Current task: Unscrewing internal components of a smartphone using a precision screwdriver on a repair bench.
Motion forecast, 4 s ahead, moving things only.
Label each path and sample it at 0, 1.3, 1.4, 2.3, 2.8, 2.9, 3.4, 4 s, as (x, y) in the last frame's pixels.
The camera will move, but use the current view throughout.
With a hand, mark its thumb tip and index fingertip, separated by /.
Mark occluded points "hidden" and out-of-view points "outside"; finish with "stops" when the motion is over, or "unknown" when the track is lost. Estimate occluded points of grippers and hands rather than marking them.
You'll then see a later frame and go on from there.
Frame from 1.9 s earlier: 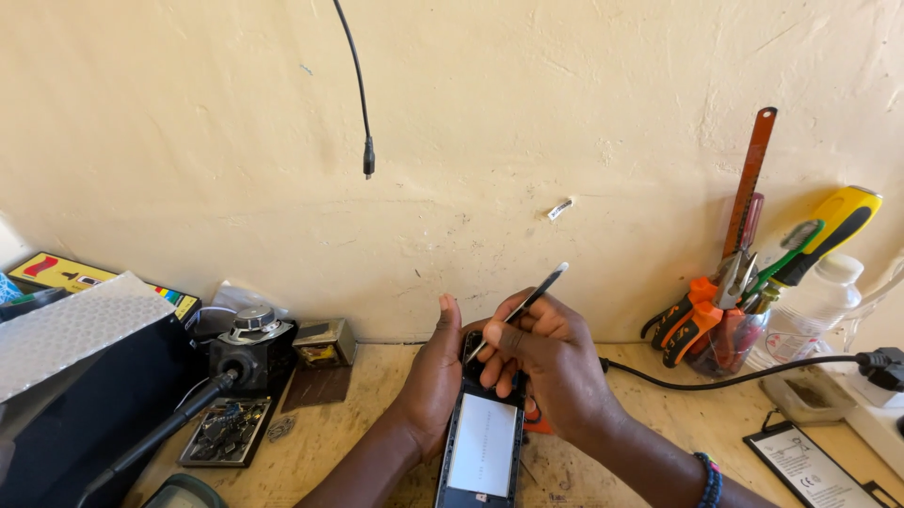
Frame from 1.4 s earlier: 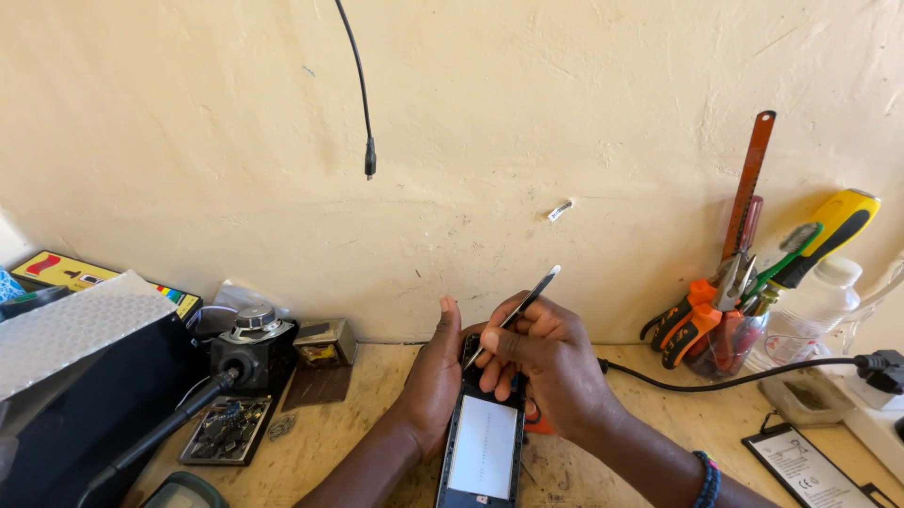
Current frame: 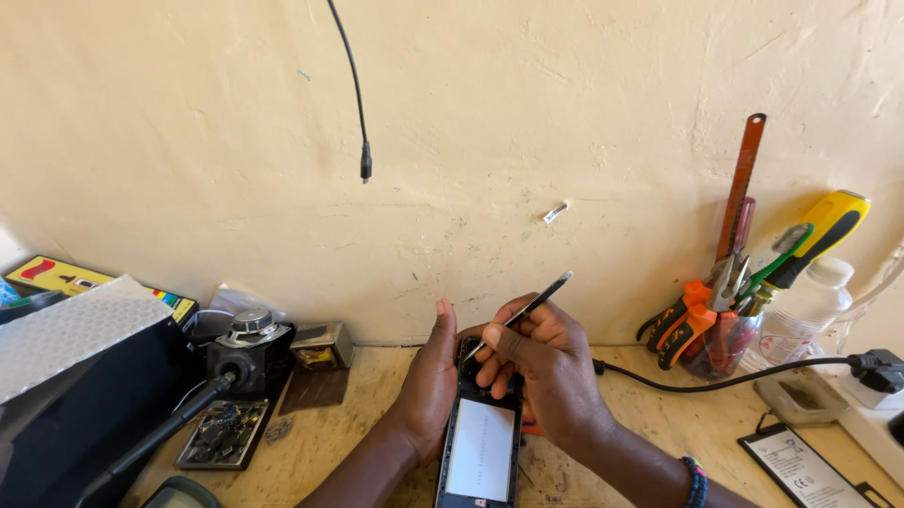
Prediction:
opened black smartphone: (480, 436) (478, 434) (477, 434) (459, 414) stops
thin metal pry tool: (517, 316) (462, 359) (458, 379) (582, 339) (610, 434) stops
green precision screwdriver: (599, 367) (599, 367) (599, 367) (599, 367) (599, 367) (551, 352) (544, 320) (497, 311)
left hand: (440, 307)/(502, 309) (424, 299)/(497, 340) (426, 293)/(520, 326) (409, 289)/(500, 314) (406, 288)/(493, 318) (406, 287)/(494, 318) (407, 289)/(493, 322) (408, 291)/(494, 330)
right hand: (489, 329)/(495, 332) (468, 353)/(449, 342) (483, 350)/(452, 351) (622, 347)/(612, 366) (575, 335)/(576, 351) (560, 363)/(559, 350) (543, 332)/(541, 326) (511, 309)/(508, 299)

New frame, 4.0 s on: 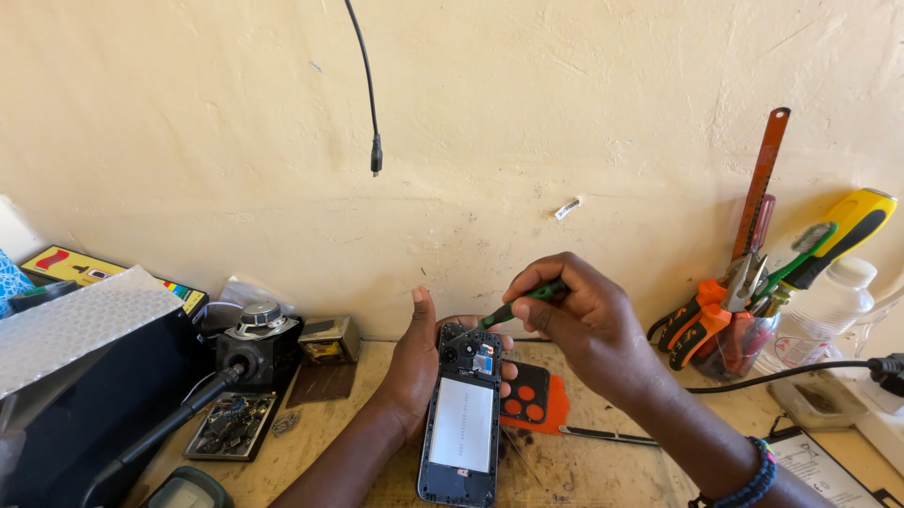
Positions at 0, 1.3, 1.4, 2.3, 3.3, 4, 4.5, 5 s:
opened black smartphone: (463, 413) (466, 418) (467, 420) (470, 420) (470, 422) (469, 422) (441, 405) (445, 412)
green precision screwdriver: (511, 309) (507, 313) (505, 321) (482, 330) (495, 312) (500, 316) (543, 331) (536, 336)
left hand: (415, 288)/(501, 328) (422, 290)/(509, 323) (423, 289)/(509, 320) (428, 284)/(509, 329) (433, 287)/(506, 328) (433, 287)/(507, 333) (416, 280)/(480, 324) (428, 282)/(495, 357)
right hand: (519, 307)/(515, 297) (513, 315)/(505, 304) (499, 309)/(507, 316) (503, 315)/(494, 304) (503, 324)/(510, 290) (514, 322)/(514, 304) (552, 329)/(543, 321) (544, 333)/(535, 328)

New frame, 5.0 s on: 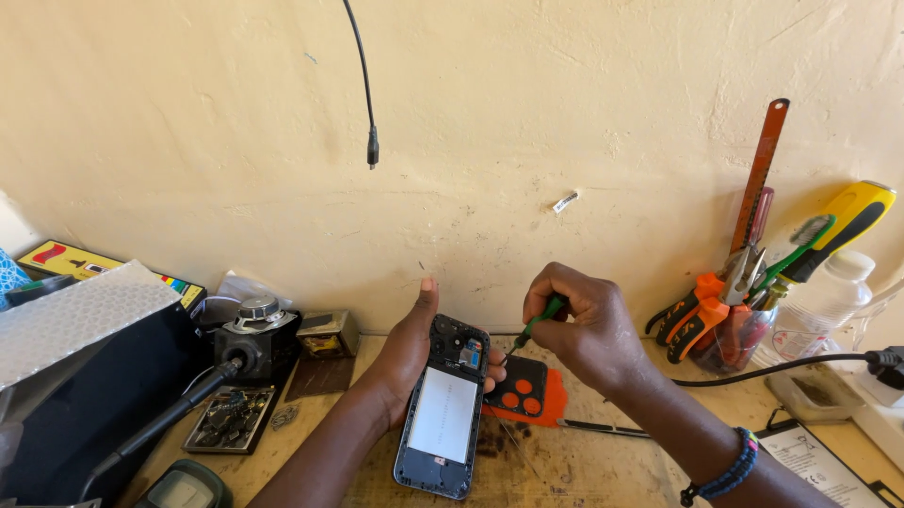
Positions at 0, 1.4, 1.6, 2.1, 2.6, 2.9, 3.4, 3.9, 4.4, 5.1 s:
green precision screwdriver: (531, 327) (495, 328) (496, 325) (480, 306) (481, 307) (476, 308) (471, 305) (480, 300) (476, 301) (485, 300)
left hand: (426, 277)/(494, 351) (403, 275)/(493, 319) (403, 273)/(490, 318) (398, 275)/(482, 315) (404, 277)/(480, 319) (404, 275)/(489, 320) stops
right hand: (543, 328)/(533, 323) (494, 334)/(505, 328) (489, 332)/(500, 331) (461, 289)/(456, 293) (466, 307)/(452, 297) (472, 311)/(448, 298) (467, 321)/(458, 303) (455, 301)/(467, 307) (466, 322)/(454, 306) (474, 311)/(472, 304)

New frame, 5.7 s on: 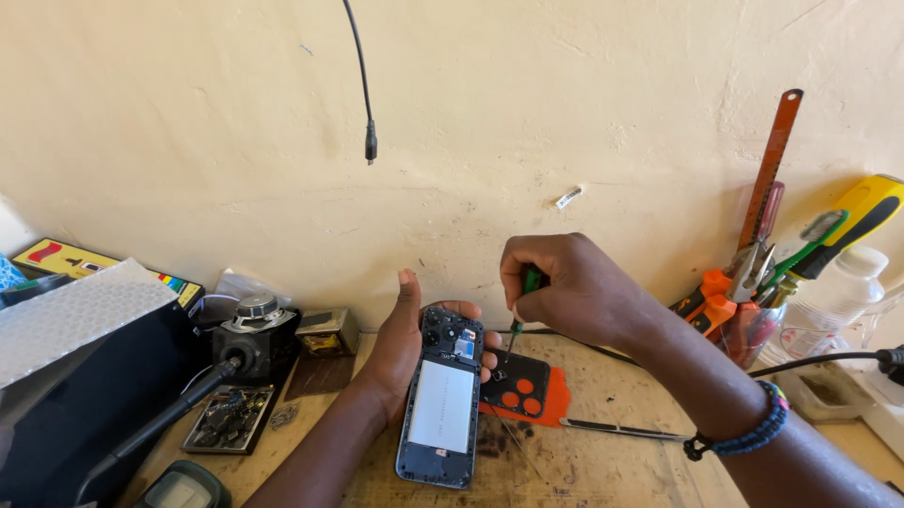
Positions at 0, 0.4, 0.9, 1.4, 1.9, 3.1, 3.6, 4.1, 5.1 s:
opened black smartphone: (442, 398) (441, 401) (443, 406) (443, 408) (443, 406) (443, 401) (455, 398) (460, 397) (463, 421)
green precision screwdriver: (521, 310) (516, 311) (514, 313) (518, 309) (519, 310) (442, 278) (445, 289) (440, 286) (469, 299)
left hand: (398, 272)/(482, 311) (409, 271)/(485, 323) (415, 271)/(487, 329) (412, 274)/(491, 328) (416, 272)/(491, 325) (467, 299)/(466, 313) (468, 291)/(461, 315) (464, 287)/(460, 304) (485, 314)/(501, 321)
right hand: (523, 312)/(510, 301) (524, 315)/(513, 311) (522, 318)/(511, 313) (519, 310)/(507, 303) (519, 311)/(507, 302) (511, 328)/(513, 343) (517, 324)/(517, 347) (517, 320)/(523, 346) (525, 307)/(542, 330)

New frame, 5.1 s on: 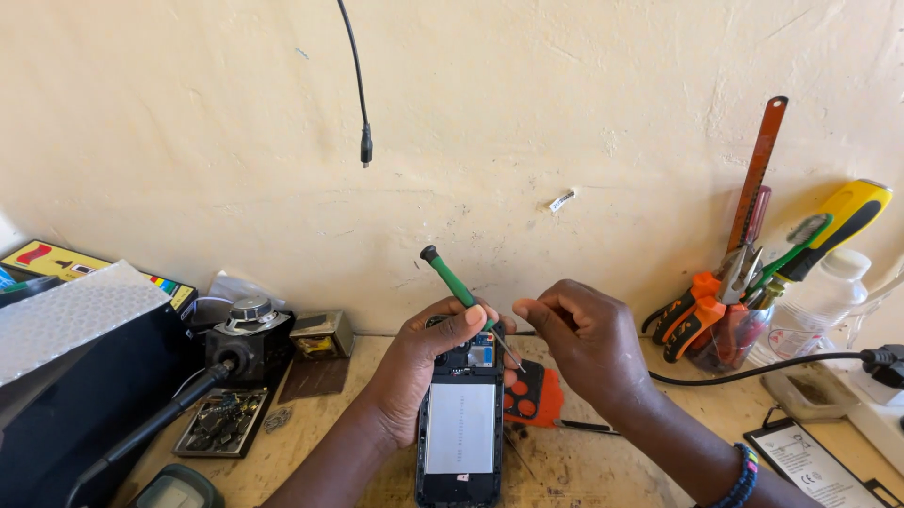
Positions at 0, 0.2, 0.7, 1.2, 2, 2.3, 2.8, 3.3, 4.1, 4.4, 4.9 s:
opened black smartphone: (460, 419) (459, 420) (461, 421) (457, 412) (445, 398) stops
green precision screwdriver: (466, 298) (467, 298) (470, 308) (509, 291) (528, 294) (518, 314) (513, 335) (513, 341) (518, 341) (510, 350) (509, 349)
left hand: (482, 312)/(497, 320) (483, 314)/(505, 326) (495, 320)/(509, 321) (406, 276)/(499, 302) (400, 270)/(475, 304) (399, 272)/(467, 307) stops
right hand: (520, 306)/(538, 329) (524, 309)/(515, 303) (507, 336)/(491, 295) (530, 307)/(505, 291) (523, 332)/(553, 219) (497, 351)/(531, 262) (500, 357)/(540, 301) (501, 363)/(538, 311) (489, 345)/(498, 348) (522, 360)/(475, 330) (528, 361)/(494, 339)

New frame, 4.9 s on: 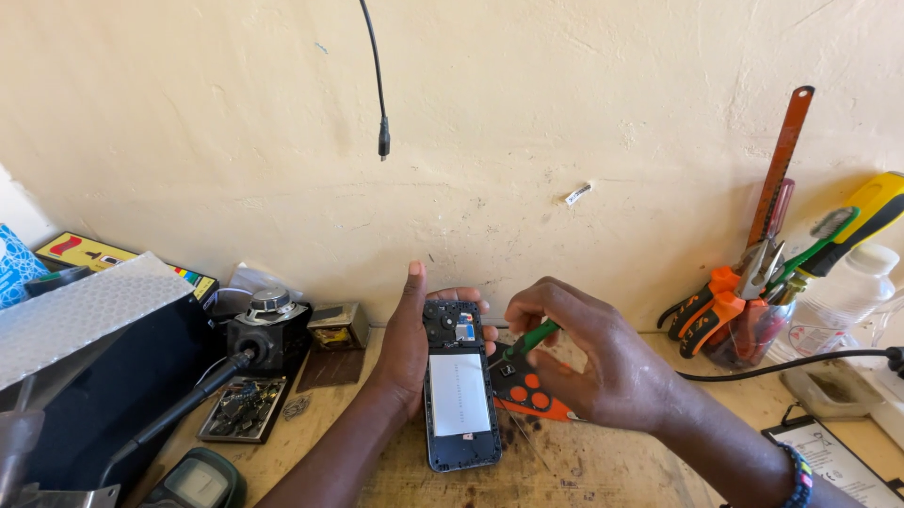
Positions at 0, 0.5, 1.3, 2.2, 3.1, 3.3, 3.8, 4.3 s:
green precision screwdriver: (527, 341) (527, 340) (527, 346) (529, 349) (539, 341) (545, 342) (533, 346) (522, 349)
right hand: (545, 354)/(512, 331) (519, 352)/(522, 329) (529, 357)/(517, 341) (530, 360)/(523, 325) (536, 347)/(534, 326) (551, 334)/(539, 325) (525, 346)/(495, 349) (543, 310)/(529, 311)

